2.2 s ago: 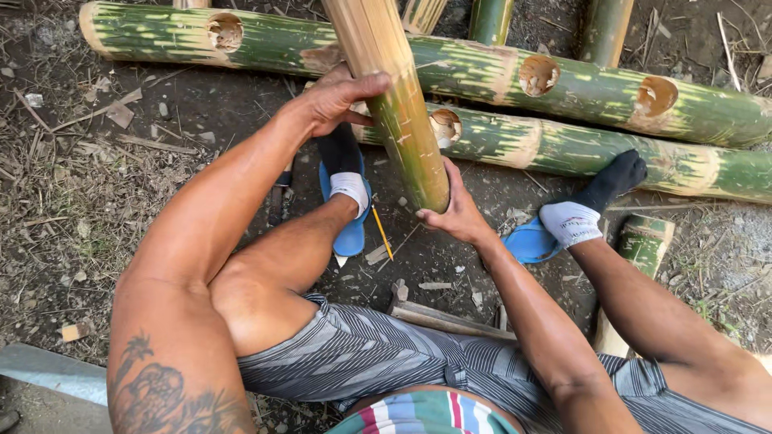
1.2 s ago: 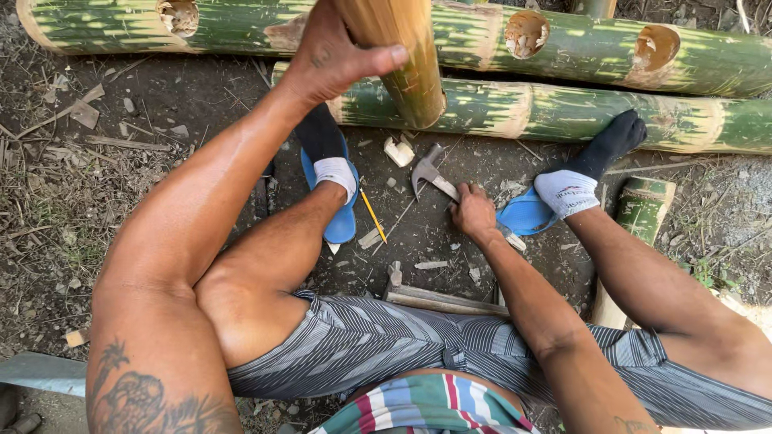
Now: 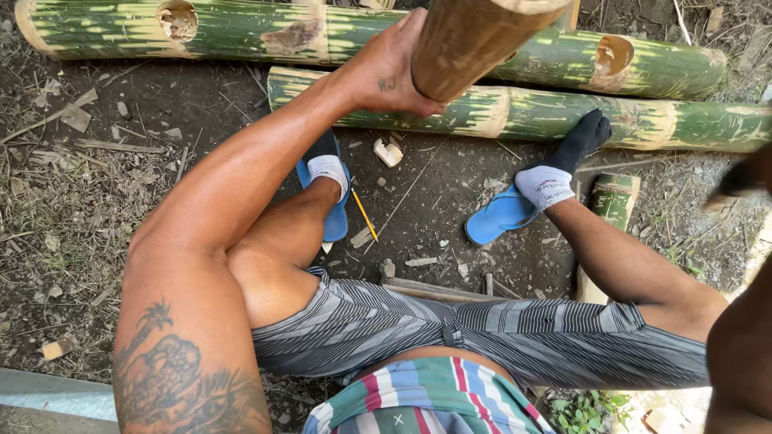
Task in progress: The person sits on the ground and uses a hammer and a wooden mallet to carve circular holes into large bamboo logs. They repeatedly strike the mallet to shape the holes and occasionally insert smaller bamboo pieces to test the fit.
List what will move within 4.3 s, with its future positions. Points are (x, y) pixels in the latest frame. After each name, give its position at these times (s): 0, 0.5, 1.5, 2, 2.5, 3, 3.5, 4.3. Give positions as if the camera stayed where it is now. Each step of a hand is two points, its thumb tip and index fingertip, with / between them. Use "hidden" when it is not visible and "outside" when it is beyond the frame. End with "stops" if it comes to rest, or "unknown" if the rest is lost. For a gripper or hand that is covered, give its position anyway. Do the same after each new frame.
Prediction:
green-tan bamboo piece with a shaved end: (476, 42) (500, 36) (446, 37) (183, 48) (56, 53) (204, 60) hidden hidden
claw hammer: (738, 183) (616, 184) (469, 185) (447, 197) (459, 212) (473, 202) (428, 99) (200, 40)
left hand: (439, 112)/(438, 25) (446, 117)/(445, 33) (457, 112)/outside unknown
right hand: (554, 159)/(586, 140) (573, 118)/(613, 87) (462, 189)/(470, 195) (450, 217)/(461, 209) (408, 178)/(411, 173) (460, 195)/(473, 183) (409, 77)/(411, 83) (203, 105)/(207, 95)

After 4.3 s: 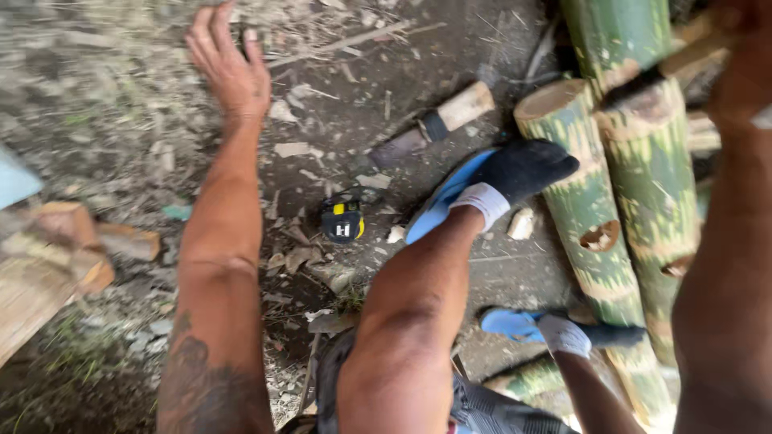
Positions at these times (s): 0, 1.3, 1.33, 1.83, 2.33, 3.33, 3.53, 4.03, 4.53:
claw hammer: (675, 63) (489, 54) (489, 54) (489, 47) (474, 64) (365, 31) (497, 14) (418, 50) (569, 297)
left hand: (253, 35)/(234, 5) (282, 80)/(266, 62) (283, 80)/(266, 63) (294, 93)/(278, 78) (305, 101)/(286, 82) (293, 91)/(274, 69) (295, 89)/(273, 71) (294, 102)/(272, 78) (293, 45)/(279, 23)
right hand: (547, 65)/(559, 54) (471, 54)/(482, 41) (469, 55)/(478, 41) (441, 15)/outside (460, 48)/(456, 23) (363, 25)/(365, 11) (446, 40)/(450, 22) (388, 36)/(381, 42) (548, 279)/(560, 285)

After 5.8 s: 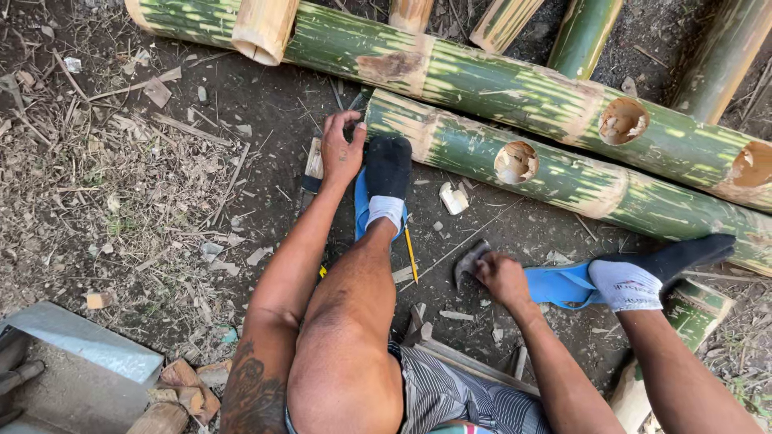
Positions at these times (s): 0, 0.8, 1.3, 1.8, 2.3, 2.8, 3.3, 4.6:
green-tan bamboo piece with a shaved end: (264, 29) (264, 29) (264, 29) (264, 29) (264, 29) (264, 29) (266, 16) (418, 116)
claw hammer: (480, 268) (489, 283) stops
wooden-handled chisel blade: (312, 178) (315, 171) (313, 182) (321, 187) (312, 203) stops
left hand: (361, 126)/(355, 115) (328, 173)/(305, 142) (326, 187)/(305, 157) (339, 163)/(321, 141) (449, 179)/(467, 154) (438, 152)/(447, 126) (280, 46)/outside (432, 159)/(394, 126)
right hand: (479, 263)/(486, 258) (588, 217)/(623, 189) (586, 218)/(622, 189) (587, 218)/(623, 187) (586, 218)/(623, 189) (587, 221)/(621, 193) (584, 222)/(617, 199) (419, 205)/(436, 172)

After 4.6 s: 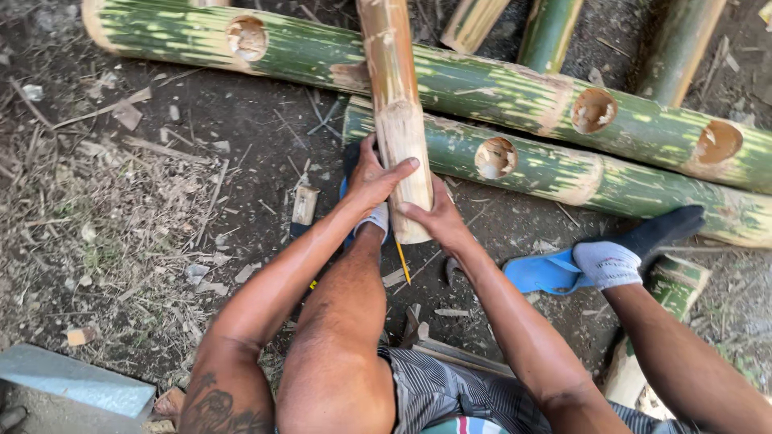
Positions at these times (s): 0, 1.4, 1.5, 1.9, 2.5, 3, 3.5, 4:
green-tan bamboo piece with a shaved end: (397, 121) (557, 99) (557, 104) (570, 117) (615, 110) (659, 84) stops
orange-brown bamboo piece: hidden (421, 35) (435, 46) (454, 62) (505, 88) (683, 129) (696, 108) (696, 108)
pale striped bamboo piece: (474, 24) (474, 24) (474, 24) (474, 24) (474, 24) (474, 24) outside (527, 84)
left hand: (413, 161)/(374, 132) (441, 37)/(411, 12) (452, 53)/(428, 30) (475, 101)/(448, 63) (549, 122)/(513, 73) (518, 83)/(518, 52) (471, 39)/outside (533, 142)/(490, 118)
right hand: (405, 207)/(419, 173) (578, 154)/(520, 143) (571, 162)/(521, 149) (578, 165)/(531, 154) (627, 114)/(629, 97) (702, 126)/(732, 110) (678, 114)/(717, 92) (555, 133)/(553, 117)

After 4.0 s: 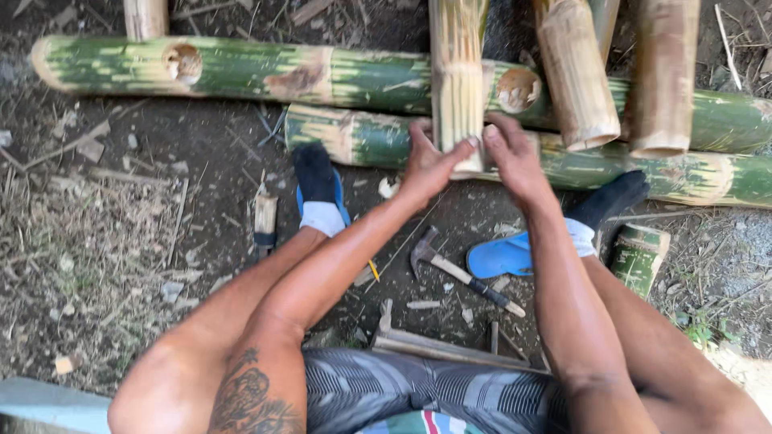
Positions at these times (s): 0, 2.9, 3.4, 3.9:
pale striped bamboo piece: (458, 84) (457, 100) (513, 84) (495, 90)
left hand: (469, 142)/(429, 122) (458, 66)/(450, 31) (523, 136)/(495, 45) (498, 165)/(466, 63)
right hand: (487, 131)/(488, 115) (434, 155)/(477, 90) (435, 163)/(441, 132) (437, 167)/(448, 125)

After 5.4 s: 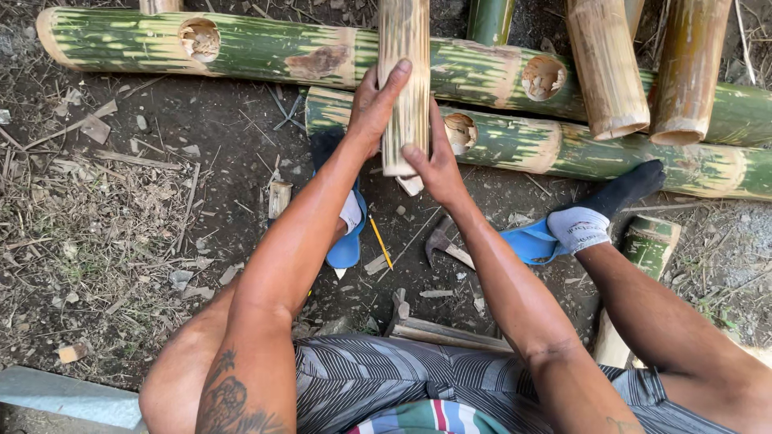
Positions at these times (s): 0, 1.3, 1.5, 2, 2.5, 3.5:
pale striped bamboo piece: (404, 84) (398, 85) (396, 97) (399, 88) outside outside
left hand: (409, 73)/(401, 70) (415, 117)/(401, 112) (418, 118)/(402, 108) (421, 120)/(392, 107) (407, 79)/(388, 63) (375, 117)/(387, 100)
right hand: (404, 149)/(431, 100) (402, 164)/(424, 143) (407, 167)/(421, 143) (410, 169)/(424, 133) (436, 125)/(421, 109) (438, 120)/(435, 113)

